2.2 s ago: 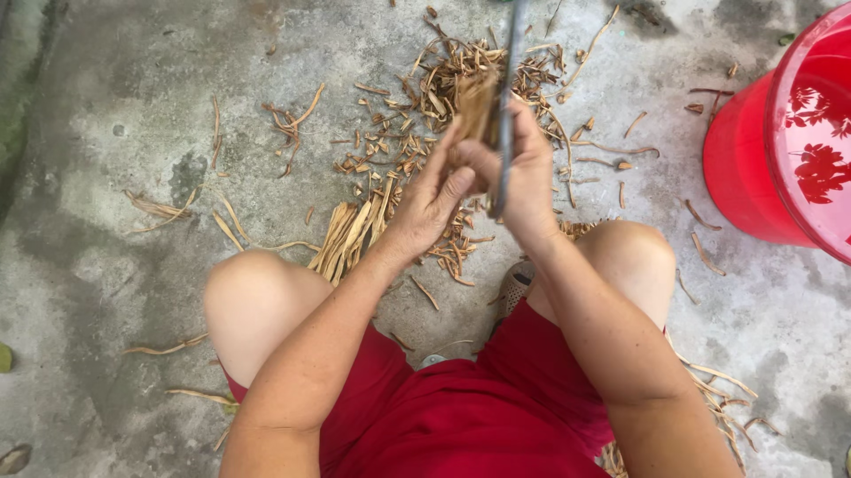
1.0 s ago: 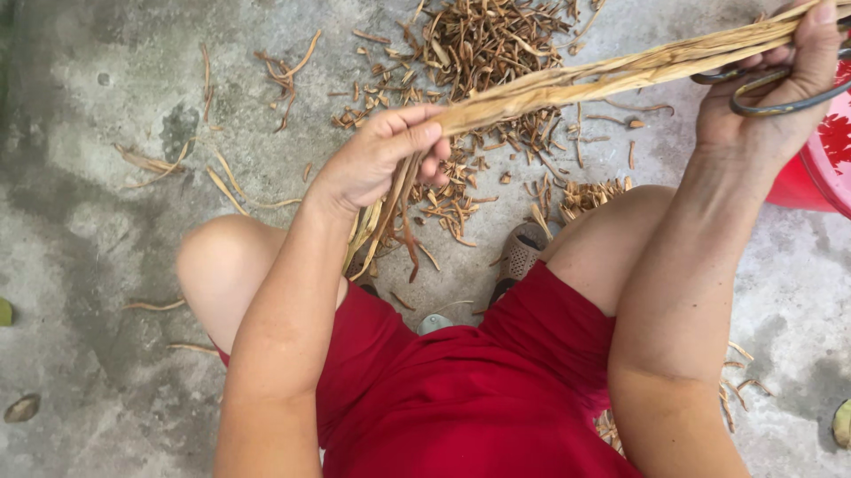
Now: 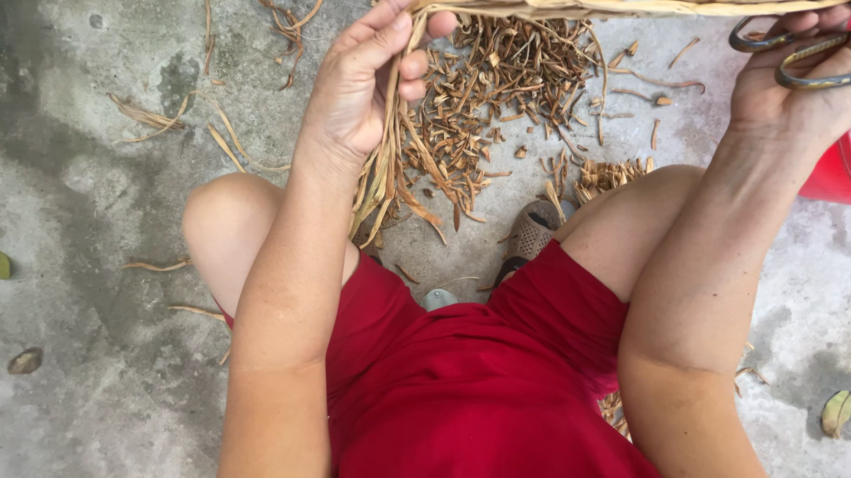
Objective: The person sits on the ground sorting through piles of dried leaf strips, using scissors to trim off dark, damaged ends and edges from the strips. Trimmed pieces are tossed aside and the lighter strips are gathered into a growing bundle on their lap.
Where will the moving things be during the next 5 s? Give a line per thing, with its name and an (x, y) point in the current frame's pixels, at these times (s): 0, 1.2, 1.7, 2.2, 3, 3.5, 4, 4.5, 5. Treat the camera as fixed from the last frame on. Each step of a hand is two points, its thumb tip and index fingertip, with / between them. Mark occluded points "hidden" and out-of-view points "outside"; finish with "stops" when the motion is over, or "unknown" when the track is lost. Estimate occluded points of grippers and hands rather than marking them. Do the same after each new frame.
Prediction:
metal scissors: (798, 48) hidden outside (624, 197) (645, 156) (683, 82) (665, 53) (564, 0) (581, 24)
long bunch of dried leaf strips: (512, 8) hidden outside (653, 289) hidden hidden hidden hidden hidden
bunch of dried leaf strips: hidden hidden hidden hidden (333, 221) (322, 242) (326, 140) outside outside
left hand: (401, 19)/outside (408, 53)/(413, 24) (354, 85)/(361, 65) (317, 107)/(322, 86) (336, 176)/(337, 179) (354, 193)/(344, 183) (337, 125)/(331, 128) outside (448, 13)/(438, 1)

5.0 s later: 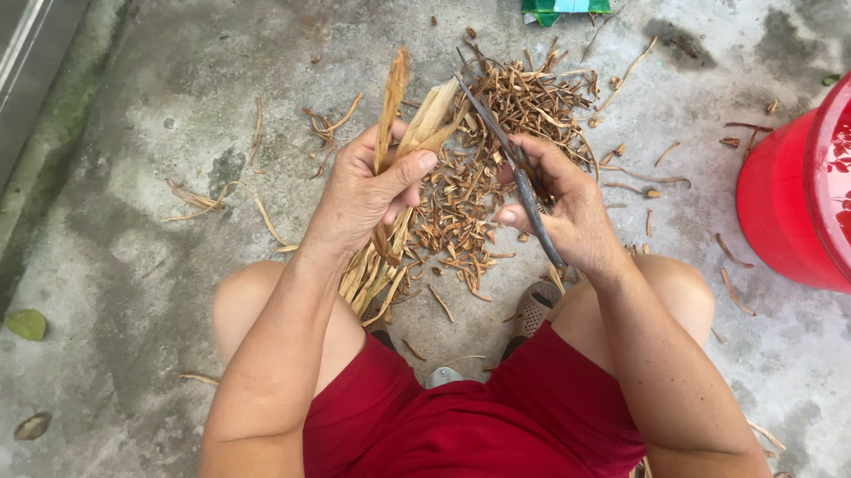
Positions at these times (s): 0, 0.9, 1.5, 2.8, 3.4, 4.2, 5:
metal scissors: (513, 159) (565, 126) (561, 122) (567, 128) (581, 118) (569, 120) (557, 123)
bunch of dried leaf strips: (403, 153) (452, 160) (449, 177) (422, 170) (466, 175) (460, 170) (469, 181)
left hand: (427, 156)/(423, 148) (474, 179)/(479, 167) (467, 162)/(483, 165) (440, 151)/(454, 143) (470, 174)/(496, 168) (476, 176)/(473, 172) (468, 167)/(490, 163)
right hand: (499, 216)/(514, 141) (519, 173)/(544, 124) (511, 160)/(540, 118) (512, 167)/(542, 119) (530, 150)/(550, 107) (518, 152)/(546, 111) (508, 159)/(530, 119)

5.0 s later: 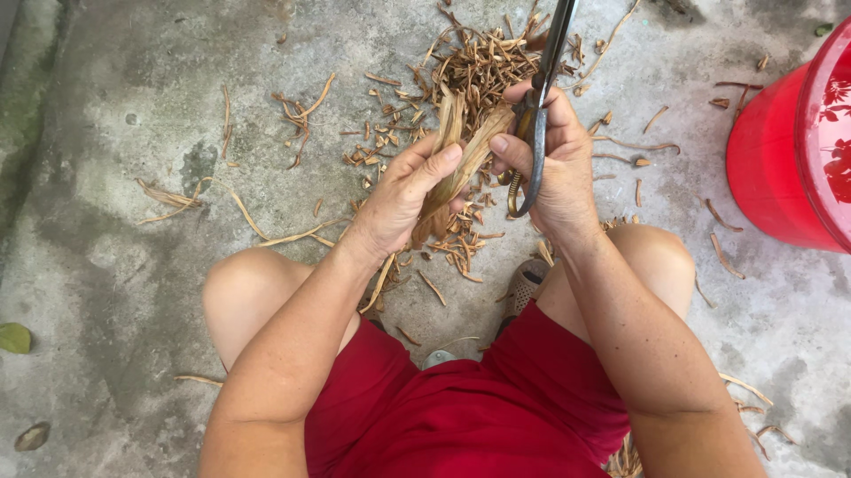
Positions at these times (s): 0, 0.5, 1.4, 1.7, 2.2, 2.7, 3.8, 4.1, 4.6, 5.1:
metal scissors: (540, 100) (526, 101) (484, 154) (478, 154) (489, 148) (527, 124) (490, 84) (650, 53) outside (826, 285)
bunch of dried leaf strips: (452, 166) (444, 152) (394, 156) (392, 160) (397, 157) (326, 138) (469, 106) (545, 84) outside (842, 432)
left hand: (451, 150)/(474, 144) (467, 157)/(450, 140) (413, 131)/(414, 119) (412, 142)/(413, 130) (427, 165)/(430, 155) (293, 66)/(317, 73) (482, 134)/(464, 51) (490, 127)/(493, 59) (492, 134)/(500, 41) (453, 134)/(454, 63)
right hand: (491, 140)/(512, 96) (484, 146)/(503, 101) (469, 205)/(477, 134) (471, 208)/(473, 144) (479, 194)/(478, 148) (496, 152)/(507, 113) (459, 127)/(481, 79) (595, 70)/(628, 35) outside (833, 296)/outside

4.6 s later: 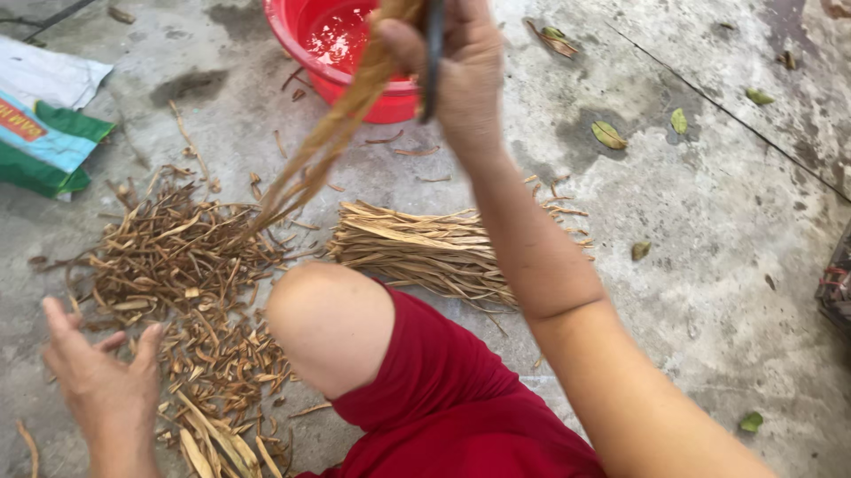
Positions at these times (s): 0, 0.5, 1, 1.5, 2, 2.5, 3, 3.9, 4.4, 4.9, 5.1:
metal scissors: (432, 50) (441, 139) (366, 212) (376, 199) (365, 141) (163, 297) (89, 306) (23, 291) (73, 340) (100, 335) (73, 336)
bunch of dried leaf strips: (335, 126) (543, 187) (455, 228) hidden hidden hidden hidden hidden hidden hidden hidden
small bunch of dried leaf strips: hidden hidden hidden hidden outside outside outside (13, 418) outside outside outside
left hand: (159, 333)/(42, 301) (124, 379)/(24, 362) (101, 445)/outside (110, 477)/outside (224, 468)/(223, 468) (227, 466)/(216, 473) outside/(32, 460) (50, 415)/(68, 388) outside outside/(3, 417) outside
right hand: (392, 34)/outside (451, 139)/(442, 124) (385, 223)/(376, 206) (386, 205)/(380, 193) (354, 160)/(345, 150) (192, 303)/(154, 287) (105, 335)/(77, 298) (36, 354)/(5, 313) (98, 390)/(70, 346) (127, 379)/(105, 348) (111, 380)/(82, 344)

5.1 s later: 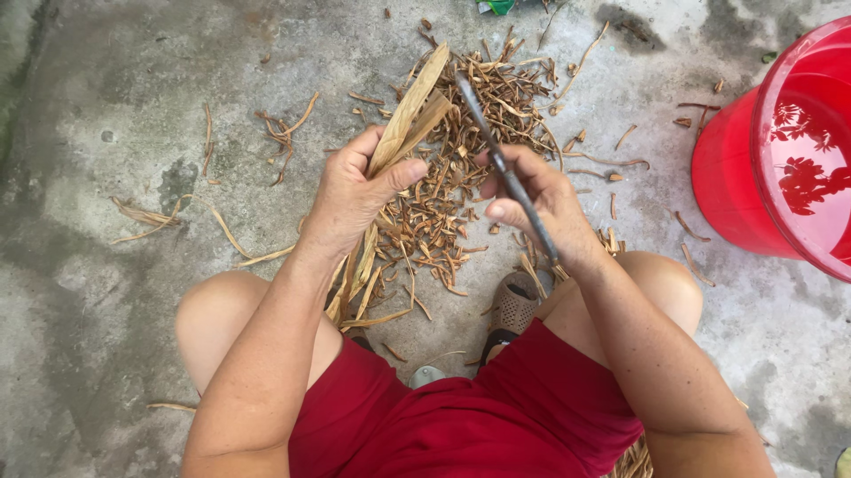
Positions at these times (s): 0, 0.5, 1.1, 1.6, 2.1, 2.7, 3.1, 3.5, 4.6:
metal scissors: (499, 159) (557, 130) (557, 135) (513, 152) (470, 177) (470, 178) (491, 163) (554, 193) (485, 194)
small bunch of dried leaf strips: (390, 153) (458, 204) (436, 211) (423, 190) (423, 190) (427, 191) (409, 184) (387, 213) (362, 244)
left hand: (418, 165)/(417, 140) (472, 216)/(492, 214) (439, 175)/(455, 153) (439, 167)/(442, 158) (434, 158)/(436, 147) (440, 159)/(442, 155) (413, 147)/(423, 145) unknown
right hand: (485, 208)/(484, 162) (508, 169)/(528, 121) (509, 171)/(528, 125) (475, 190)/(490, 131) (440, 217)/(459, 154) (441, 212)/(453, 166) (459, 187)/(469, 167) (541, 177)/(530, 168) (461, 228)/(479, 181)

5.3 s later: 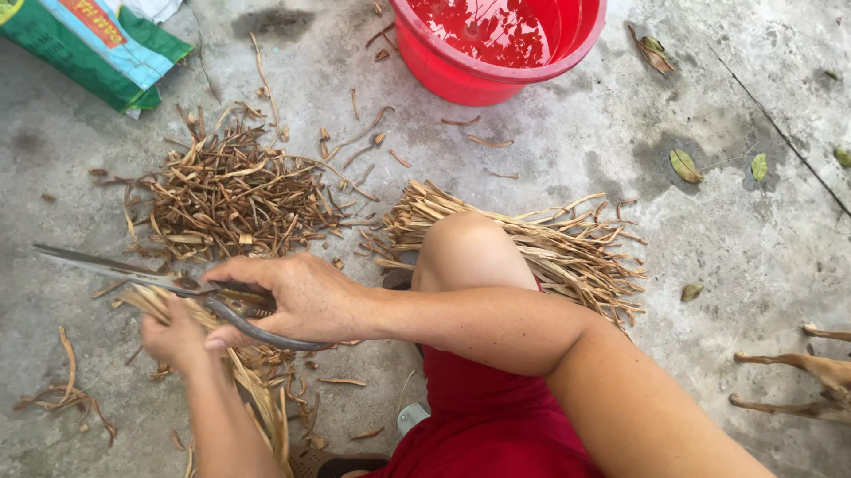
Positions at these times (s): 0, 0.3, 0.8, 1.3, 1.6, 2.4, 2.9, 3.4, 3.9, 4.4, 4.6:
metal scissors: (193, 288) (221, 242) (247, 176) (234, 189) (231, 179) (230, 194) (220, 190) (214, 192) (226, 188) stops
small bunch of dried leaf strips: (199, 332) (118, 296) (220, 272) (213, 284) (207, 284) (198, 288) (198, 287) (199, 287) (208, 292) (210, 292) (204, 287)
left hand: (175, 293)/(172, 295) (44, 247)/(53, 245) (205, 266)/(205, 261) (215, 270)/(210, 261) (205, 270)/(201, 260) (200, 266)/(190, 263) (198, 271)/(192, 267) (195, 273)/(194, 273) (212, 274)/(196, 266) (214, 273)/(202, 269) (205, 271)/(195, 267)
right hand: (218, 349)/(209, 283) (227, 295)/(220, 236) (234, 243)/(233, 188) (225, 246)/(217, 192) (222, 238)/(215, 186) (229, 249)/(208, 197) (223, 255)/(204, 202) (221, 260)/(201, 207) (224, 259)/(213, 201) stops

